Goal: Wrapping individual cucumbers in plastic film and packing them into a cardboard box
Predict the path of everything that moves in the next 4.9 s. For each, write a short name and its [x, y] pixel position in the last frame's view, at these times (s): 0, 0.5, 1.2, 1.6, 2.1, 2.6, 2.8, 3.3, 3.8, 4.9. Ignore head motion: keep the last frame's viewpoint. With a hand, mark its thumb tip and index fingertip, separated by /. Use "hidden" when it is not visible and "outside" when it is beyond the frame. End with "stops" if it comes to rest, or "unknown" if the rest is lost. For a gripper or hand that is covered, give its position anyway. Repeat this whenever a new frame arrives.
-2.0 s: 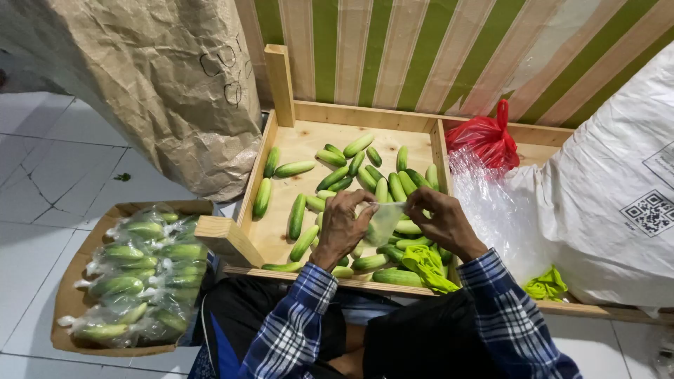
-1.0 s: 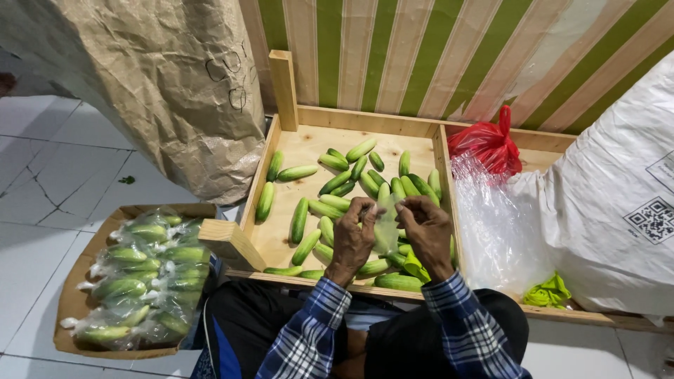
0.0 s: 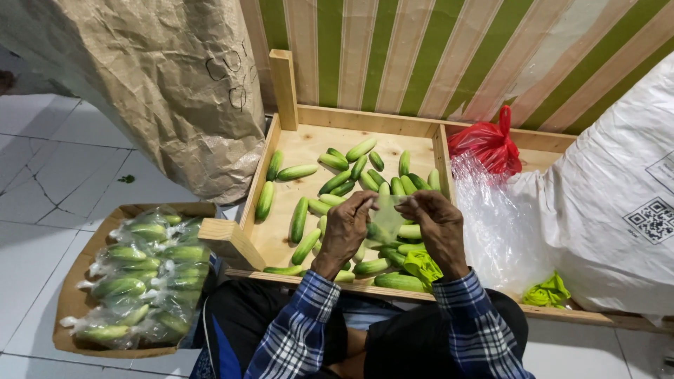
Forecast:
cucumber in a clear plastic bag: [382, 226] [382, 235] [387, 231] [381, 234] [382, 247] [389, 234] [390, 239] [390, 236] [392, 244] [388, 235]
left hand: [369, 200]/[378, 198] [385, 203]/[383, 205] [390, 205]/[387, 206] [389, 199]/[390, 200] [402, 210]/[406, 205] [397, 217]/[391, 198] [397, 207]/[388, 201] [391, 202]/[392, 203] [398, 205]/[396, 206] [399, 208]/[395, 194]
right hand: [409, 200]/[408, 195] [398, 205]/[399, 198] [396, 202]/[400, 200] [392, 215]/[389, 202] [389, 214]/[392, 204] [398, 208]/[402, 205] [403, 205]/[407, 203] [400, 206]/[402, 205] [401, 205]/[404, 206] [400, 204]/[401, 197]

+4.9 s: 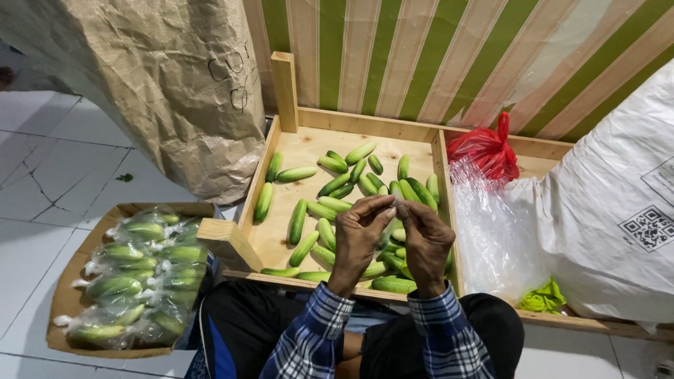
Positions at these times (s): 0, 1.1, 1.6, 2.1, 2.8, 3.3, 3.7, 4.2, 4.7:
cucumber in a clear plastic bag: [386, 238] [375, 248] [378, 260] [382, 267] [387, 269] [390, 265] [388, 266] [377, 251] [381, 227]
left hand: [398, 212]/[394, 197] [388, 207]/[395, 209] [398, 210]/[412, 232] [391, 215]/[395, 234] [392, 218]/[393, 234] [393, 210]/[395, 226] [394, 214]/[395, 228] [393, 214]/[396, 222] [366, 204]/[377, 218]

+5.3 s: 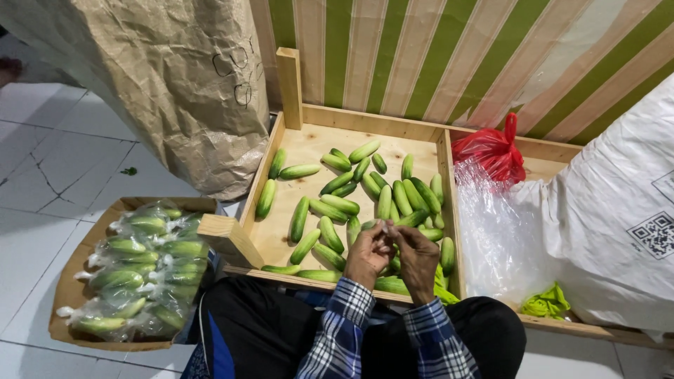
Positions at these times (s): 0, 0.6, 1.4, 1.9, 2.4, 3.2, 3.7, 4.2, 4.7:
cucumber in a clear plastic bag: [376, 231] [378, 242] [380, 237] [382, 246] [387, 248] [385, 243] stops
left hand: [385, 218]/[392, 220] [374, 234]/[373, 239] [376, 226]/[378, 225] [379, 233]/[386, 232] [384, 231]/[385, 225] [384, 231]/[382, 229] [381, 230]/[384, 225] [381, 226]/[388, 222] [386, 225]/[385, 221]
right hand: [389, 229]/[389, 227] [375, 251]/[375, 245] [389, 229]/[385, 230] [387, 231]/[385, 229] [390, 228]/[393, 227] [382, 239]/[384, 225] [387, 234]/[388, 225] [390, 235]/[386, 227] [394, 237]/[385, 227]

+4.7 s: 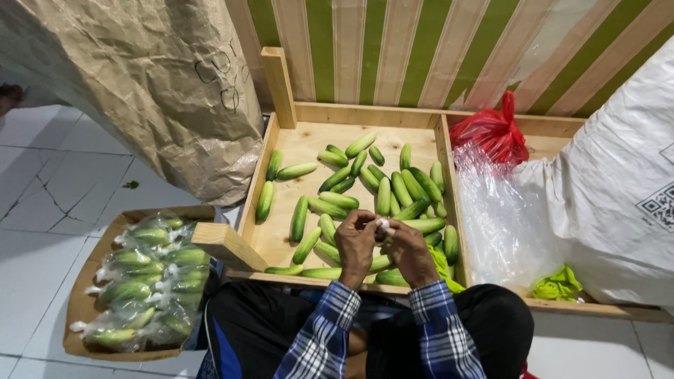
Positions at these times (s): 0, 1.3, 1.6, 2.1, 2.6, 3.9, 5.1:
cucumber in a clear plastic bag: [381, 237] [380, 230] [377, 230] [375, 229] [368, 218] [254, 234] [164, 269]
left hand: [379, 221]/[378, 217] [373, 215]/[375, 214] [368, 214]/[369, 214] [360, 213]/[365, 216] [354, 203]/[358, 206] [200, 233]/[201, 224] [141, 266]/[137, 276]
right hand: [388, 233]/[379, 223] [378, 216]/[373, 210] [377, 222]/[382, 209] [376, 219]/[389, 208] [390, 212]/[395, 202] [291, 227]/[287, 221] [172, 277]/[188, 251]

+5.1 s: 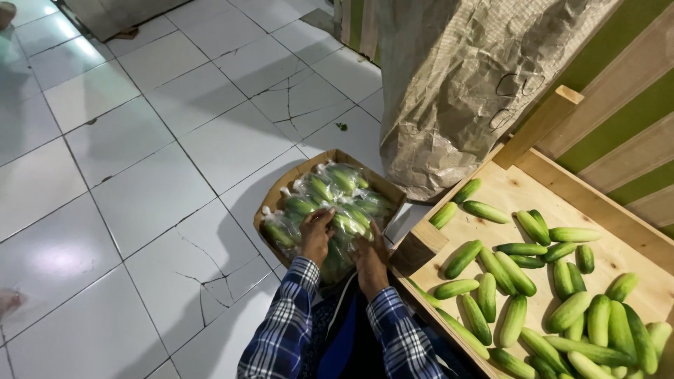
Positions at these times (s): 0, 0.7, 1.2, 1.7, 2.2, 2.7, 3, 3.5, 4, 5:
cucumber in a clear plastic bag: [349, 222] [371, 207] [375, 205] stops
left hand: [336, 207]/[326, 211] [357, 198]/[355, 198] [373, 215]/[376, 211] [376, 227]/[376, 223] [370, 223]/[374, 213] [361, 238]/[367, 233] [375, 264]/[378, 257] [470, 318]/[484, 312] [524, 360]/[537, 354] [544, 355]/[559, 347]
right hand: [357, 236]/[373, 221] [364, 223]/[394, 205] [369, 227]/[374, 217] [371, 226]/[382, 211] [364, 232]/[371, 212] [357, 254]/[359, 230] [385, 280]/[380, 270] [493, 335]/[484, 314] [537, 369]/[526, 354] [539, 343]/[532, 335]

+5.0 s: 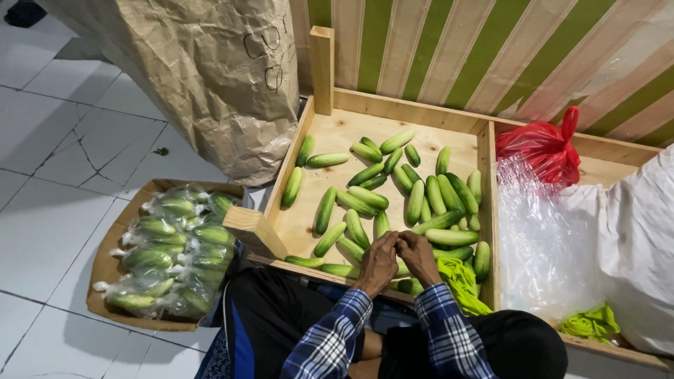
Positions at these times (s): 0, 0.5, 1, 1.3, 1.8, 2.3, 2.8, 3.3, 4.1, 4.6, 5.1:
pale green cucumber: [330, 239] [330, 239] [330, 239] hidden hidden hidden [374, 232] [392, 235] [398, 249] [396, 253] [405, 289]
lime green cloth: [460, 283] [460, 283] [460, 283] [460, 283] [460, 283] [460, 283] [460, 283] [460, 283] [446, 271] [456, 271] [420, 312]
left hand: [394, 246]/[401, 233] [375, 228]/[383, 218] [360, 218]/[365, 208] [340, 233]/[337, 220] [335, 247]/[333, 228] [333, 247]/[340, 227] [378, 240]/[377, 223] [403, 238]/[398, 216] [398, 237]/[404, 244] [389, 237]/[398, 223] [403, 269]/[404, 241]
right hand: [395, 237]/[391, 235] [381, 227]/[376, 222] [369, 217]/[364, 211] [351, 229]/[348, 209] [340, 228]/[338, 225] [348, 234]/[344, 231] [381, 228]/[378, 219] [399, 213]/[395, 211] [458, 270]/[458, 274] [463, 277]/[460, 278] [420, 279]/[415, 241]

